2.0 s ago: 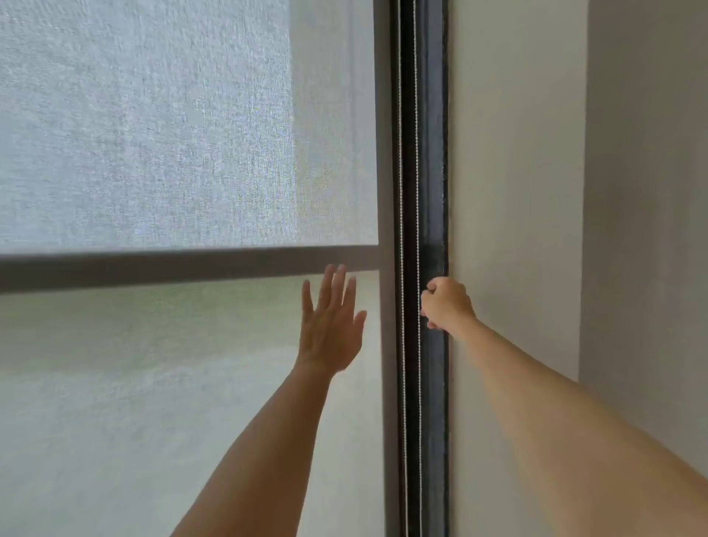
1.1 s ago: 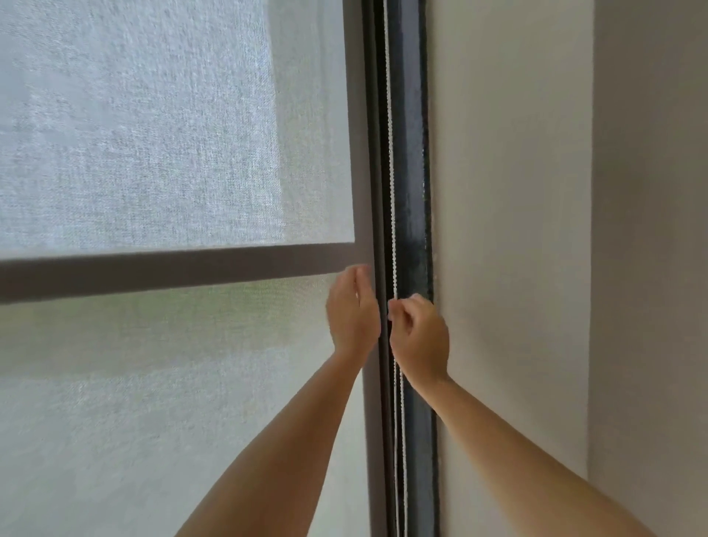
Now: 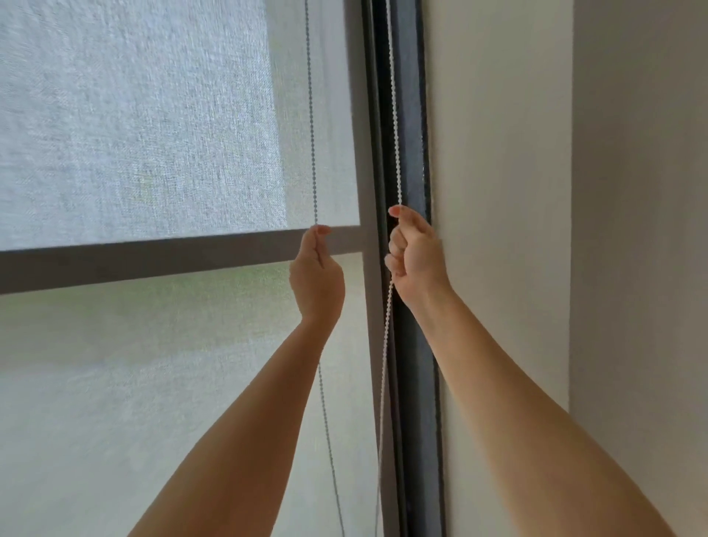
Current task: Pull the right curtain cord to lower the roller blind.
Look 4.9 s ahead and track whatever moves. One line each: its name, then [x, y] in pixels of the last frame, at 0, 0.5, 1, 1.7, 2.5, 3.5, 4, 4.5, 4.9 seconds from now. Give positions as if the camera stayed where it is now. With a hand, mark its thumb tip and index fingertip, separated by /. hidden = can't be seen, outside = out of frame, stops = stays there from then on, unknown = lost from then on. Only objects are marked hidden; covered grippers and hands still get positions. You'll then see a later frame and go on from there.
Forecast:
white beaded blind cord: [395, 266] [412, 279] [401, 323] [410, 286] [416, 288] [402, 309] [418, 306] [405, 324] [386, 288]
grey fabric roller blind: [183, 266] [183, 277] [203, 282] [196, 281] [188, 287] [202, 288] [199, 278] [185, 246] [180, 217]
left hand: [314, 238]/[330, 233] [334, 247]/[322, 226] [394, 216]/[403, 213] [411, 417]/[431, 420] [383, 198]/[395, 198] [400, 402]/[421, 416] [432, 483]/[440, 471] [400, 228]/[419, 224] [386, 326]/[402, 343]
right hand: [400, 215]/[383, 214] [414, 267]/[396, 275] [408, 452]/[398, 466] [407, 150]/[379, 154] [420, 214]/[410, 220] [423, 315]/[408, 313] [415, 278]/[405, 285] [399, 425]/[389, 439] [423, 328]/[400, 297]

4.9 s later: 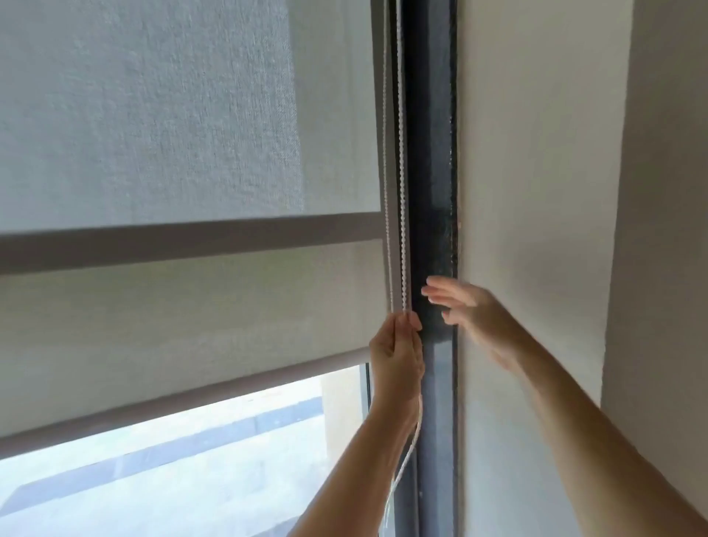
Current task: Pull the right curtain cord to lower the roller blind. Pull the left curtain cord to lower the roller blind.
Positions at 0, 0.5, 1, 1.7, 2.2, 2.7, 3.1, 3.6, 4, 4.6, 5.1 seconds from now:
white beaded blind cord: [405, 277] [422, 278] hidden hidden hidden hidden [401, 275] hidden hidden hidden hidden
grey fabric roller blind: [197, 199] [184, 166] hidden hidden hidden outside stops
left hand: [404, 317]/[421, 335] [416, 443]/[430, 467] unknown
right hand: [442, 320]/[420, 286] [432, 121]/[411, 116] unknown

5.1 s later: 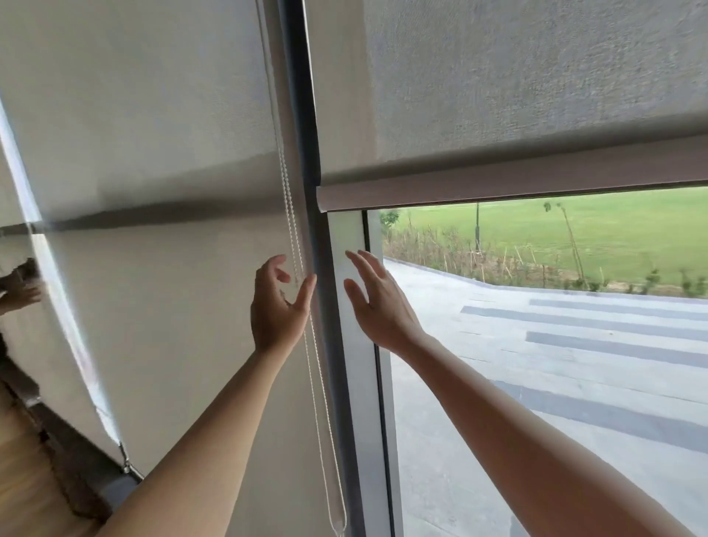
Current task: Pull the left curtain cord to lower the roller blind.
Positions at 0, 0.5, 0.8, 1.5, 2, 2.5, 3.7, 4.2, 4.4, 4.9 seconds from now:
white beaded blind cord: [299, 277] [275, 289] [272, 298] [236, 302] [290, 324] [270, 329] [280, 348] [245, 324] [262, 325] [304, 310]
grey fabric roller blind: [171, 255] [171, 255] [171, 255] [171, 255] [143, 291] [123, 290] [102, 296] [128, 290] [136, 281] [146, 264]
left hand: [310, 274]/[286, 261] [269, 279]/[280, 283] [260, 303]/[277, 310] [223, 307]/[236, 312] [206, 255]/[224, 258] [252, 307]/[269, 317] [267, 355]/[300, 330] [203, 138]/[214, 140] [216, 231]/[216, 243] [277, 429]/[276, 451]
right hand: [346, 277]/[347, 249] [310, 266]/[315, 249] [270, 218]/[284, 211] [238, 213]/[219, 217] [305, 333]/[288, 343] [323, 262]/[332, 251] [296, 279]/[259, 284] [291, 471]/[256, 477] [278, 514]/[255, 518] [254, 206]/[235, 204]

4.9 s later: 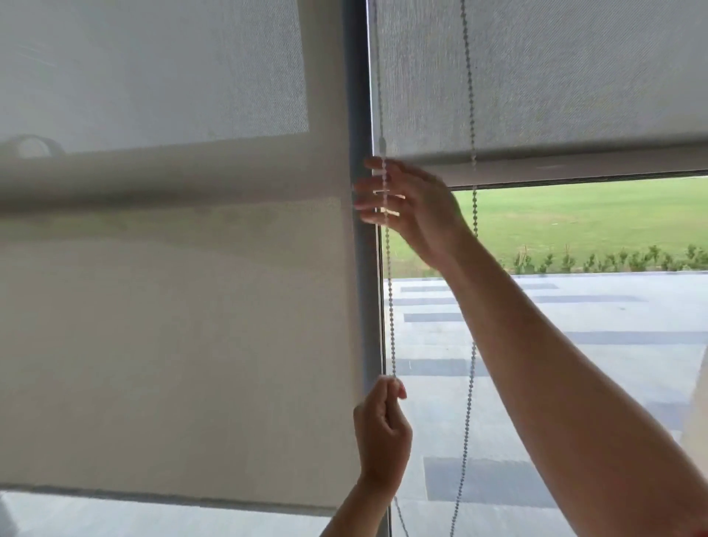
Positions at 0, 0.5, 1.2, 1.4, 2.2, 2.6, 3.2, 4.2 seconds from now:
white beaded blind cord: [389, 277] [423, 263] [416, 269] [399, 266] [406, 267] [429, 267] [425, 264] [375, 252]
grey fabric roller blind: [179, 249] [174, 235] [175, 218] [173, 204] [161, 172] [166, 165] [172, 135] [164, 98]
left hand: [384, 385]/[399, 399] [409, 443]/[415, 456] [366, 193]/[385, 183] [376, 122]/[382, 107] [392, 342]/[413, 342] [421, 386]/[439, 390] [408, 212]/[411, 189] [367, 287]/[388, 294]
right hand: [386, 178]/[363, 176] [441, 11]/outside [412, 240]/[404, 251] [397, 312]/[389, 328] [396, 100]/[366, 94] [424, 132]/[415, 136] [421, 281]/[411, 294] [385, 122]/[360, 118]

